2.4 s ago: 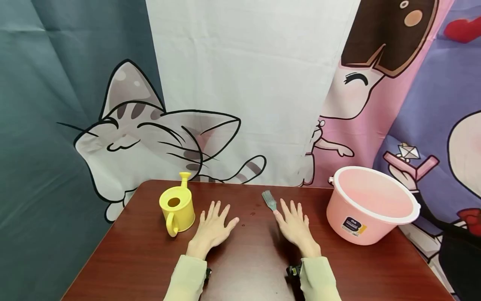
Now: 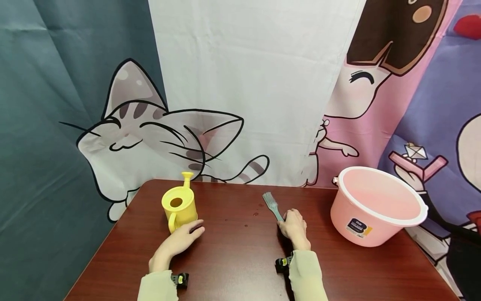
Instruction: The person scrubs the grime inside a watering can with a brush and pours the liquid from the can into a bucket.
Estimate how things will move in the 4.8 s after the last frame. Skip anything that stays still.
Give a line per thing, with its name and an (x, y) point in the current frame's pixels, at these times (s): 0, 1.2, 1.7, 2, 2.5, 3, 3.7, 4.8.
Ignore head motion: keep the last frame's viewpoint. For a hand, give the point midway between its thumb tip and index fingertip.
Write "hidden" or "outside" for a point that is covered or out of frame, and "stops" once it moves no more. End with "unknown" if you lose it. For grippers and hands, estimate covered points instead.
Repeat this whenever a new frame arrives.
yellow watering can: (180, 208) (180, 207) (190, 204) (198, 204) (211, 202) (223, 204) (229, 202) (233, 205)
gray-green scrub brush: (276, 211) (273, 207) (275, 203) (277, 197) (266, 190) (260, 194) (259, 202) (250, 210)
left hand: (202, 227) (176, 218) (184, 214) (193, 215) (209, 218) (219, 220) (229, 221) (236, 225)
right hand: (281, 224) (283, 216) (285, 209) (285, 206) (278, 198) (273, 198) (270, 204) (252, 211)

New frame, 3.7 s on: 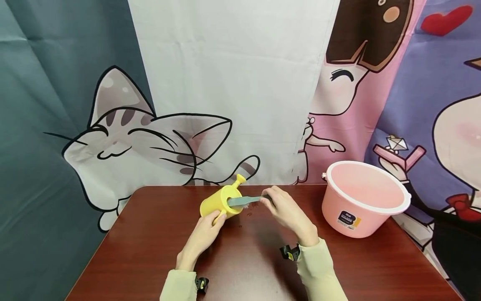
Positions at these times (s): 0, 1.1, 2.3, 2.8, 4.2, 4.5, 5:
gray-green scrub brush: (250, 200) (243, 209) (241, 211) (243, 212) stops
left hand: (222, 222) (229, 225) (231, 227) stops
right hand: (261, 202) (244, 210) (244, 214) (247, 213) (244, 215) (245, 217) (250, 215)

